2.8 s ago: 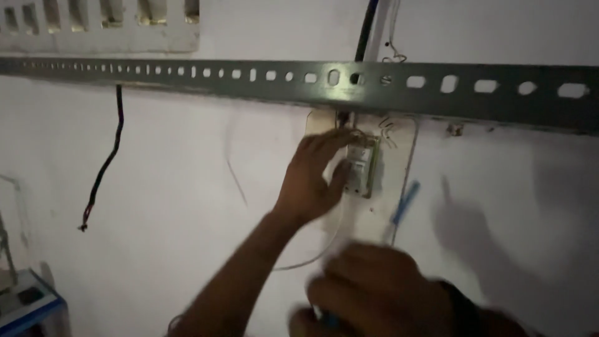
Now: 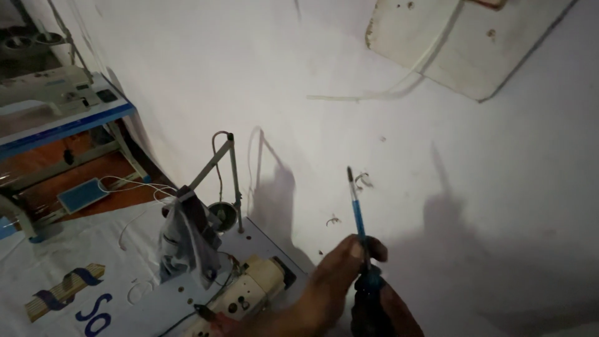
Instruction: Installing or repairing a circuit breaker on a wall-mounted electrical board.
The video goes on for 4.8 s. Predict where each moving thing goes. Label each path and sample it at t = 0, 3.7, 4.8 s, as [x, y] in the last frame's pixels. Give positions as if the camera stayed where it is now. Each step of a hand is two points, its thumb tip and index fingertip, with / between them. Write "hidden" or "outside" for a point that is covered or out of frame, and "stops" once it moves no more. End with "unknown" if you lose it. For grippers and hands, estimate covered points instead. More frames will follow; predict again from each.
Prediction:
blue-handled screwdriver: [363, 245] hidden outside
right hand: [393, 288]/[368, 291] outside outside

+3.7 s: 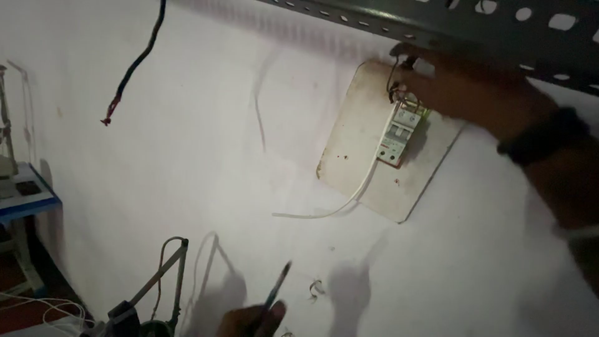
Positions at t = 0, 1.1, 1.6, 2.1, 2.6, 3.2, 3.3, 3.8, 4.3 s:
blue-handled screwdriver: hidden [360, 116] [356, 119] [357, 121] [361, 125] [365, 120] [362, 123] [368, 113] [374, 105]
right hand: [395, 80]/[407, 54] [414, 98]/[424, 83] [411, 104]/[418, 93] [408, 107]/[415, 105] [405, 106]/[407, 101] [401, 103]/[412, 99] [404, 105]/[415, 105] [412, 105]/[418, 106] [414, 102]/[414, 106]

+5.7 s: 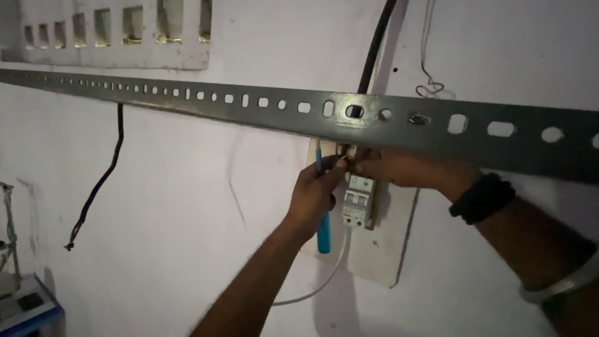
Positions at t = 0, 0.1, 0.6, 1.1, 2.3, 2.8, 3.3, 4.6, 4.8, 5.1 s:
blue-handled screwdriver: [321, 192] [320, 192] [317, 184] [327, 177] [314, 207] [329, 205] [353, 197] [367, 205] [366, 204] [376, 193]
left hand: [342, 160]/[348, 162] [342, 160]/[347, 163] [343, 159]/[345, 162] [347, 162]/[347, 174] [309, 237]/[289, 225] [328, 235]/[307, 223] [335, 221]/[326, 207] [328, 255]/[326, 244] [340, 243]/[329, 237] [334, 221]/[331, 211]
right hand: [353, 168]/[358, 164] [356, 171]/[355, 166] [358, 168]/[359, 163] [354, 160]/[355, 160] [356, 177]/[335, 186] [362, 177]/[339, 185] [380, 161]/[386, 145] [368, 164]/[368, 152] stops

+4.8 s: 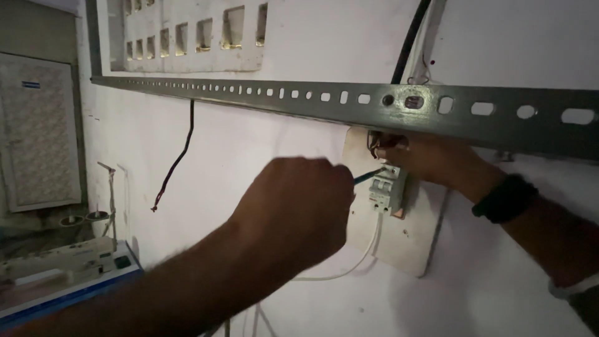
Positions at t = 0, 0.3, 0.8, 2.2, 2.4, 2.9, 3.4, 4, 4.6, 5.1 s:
blue-handled screwdriver: [358, 180] [369, 171] [348, 186] [347, 181] [346, 180] [346, 179] [349, 181] stops
thin coiled wire: [423, 79] [423, 79] [423, 79] outside outside outside outside stops
left hand: [333, 210]/[324, 204] [331, 192]/[328, 184] [331, 212]/[321, 214] [316, 215]/[317, 207] [312, 219]/[314, 205] [313, 214]/[313, 203] [319, 211]/[318, 203] [322, 211]/[320, 200] [326, 222]/[324, 208] [324, 222]/[324, 209]
right hand: [382, 155]/[382, 144] [382, 155]/[386, 142] [382, 155]/[388, 144] outside outside [535, 5]/outside [559, 97]/[555, 64] [372, 156]/[383, 144] [366, 152]/[372, 145] [375, 149]/[381, 143]

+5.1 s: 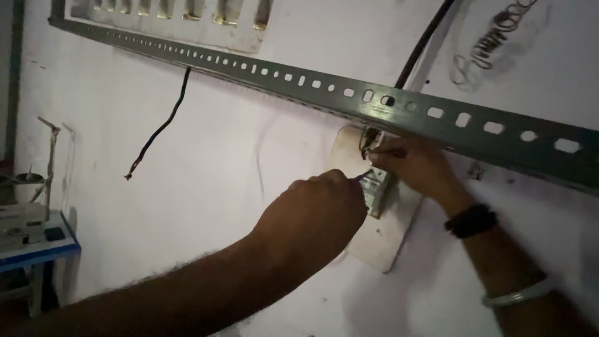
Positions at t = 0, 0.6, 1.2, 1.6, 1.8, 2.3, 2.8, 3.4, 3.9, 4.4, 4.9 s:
blue-handled screwdriver: [359, 177] [355, 176] [346, 177] [351, 175] [340, 176] [417, 225] [443, 206] [437, 190] [437, 182] [434, 193] [433, 190]
left hand: [328, 220]/[329, 206] [319, 218]/[318, 210] [337, 202]/[318, 203] [341, 193]/[317, 192] [335, 199]/[309, 179] [386, 242]/[373, 227] [381, 151]/[376, 137] [379, 146]/[375, 137] [370, 146]/[369, 140] [376, 143]/[375, 135] [378, 140]/[379, 130]
right hand: [374, 154]/[379, 148] [375, 160]/[374, 154] [379, 159]/[378, 153] [382, 155]/[376, 145] [383, 157]/[381, 152] [409, 208]/[367, 212] [405, 157]/[410, 166] [402, 159]/[411, 180] [404, 151]/[414, 163] [400, 169]/[416, 187] [399, 169]/[406, 180]

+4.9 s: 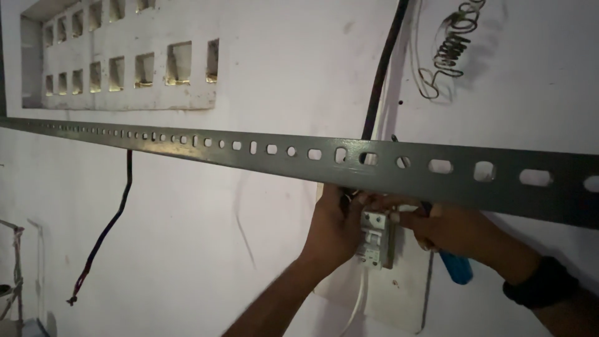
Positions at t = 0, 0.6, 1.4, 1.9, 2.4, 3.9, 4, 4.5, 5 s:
blue-handled screwdriver: [438, 234] [438, 241] [446, 262] [444, 263] [446, 264] [440, 259] [441, 258] [429, 235] [428, 234]
left hand: [362, 193]/[360, 181] [364, 197]/[361, 189] [357, 189]/[352, 183] [363, 195]/[358, 183] [358, 190]/[357, 187] [350, 188]/[350, 189] [351, 186]/[353, 184] [355, 186]/[359, 181] [354, 189]/[356, 186]
right hand: [394, 216]/[404, 226] [391, 220]/[412, 242] [376, 229]/[404, 237] [379, 224]/[397, 225] [375, 227]/[401, 232] [375, 221]/[395, 221] [374, 220]/[394, 221] [374, 224]/[384, 205] [374, 220]/[391, 213]

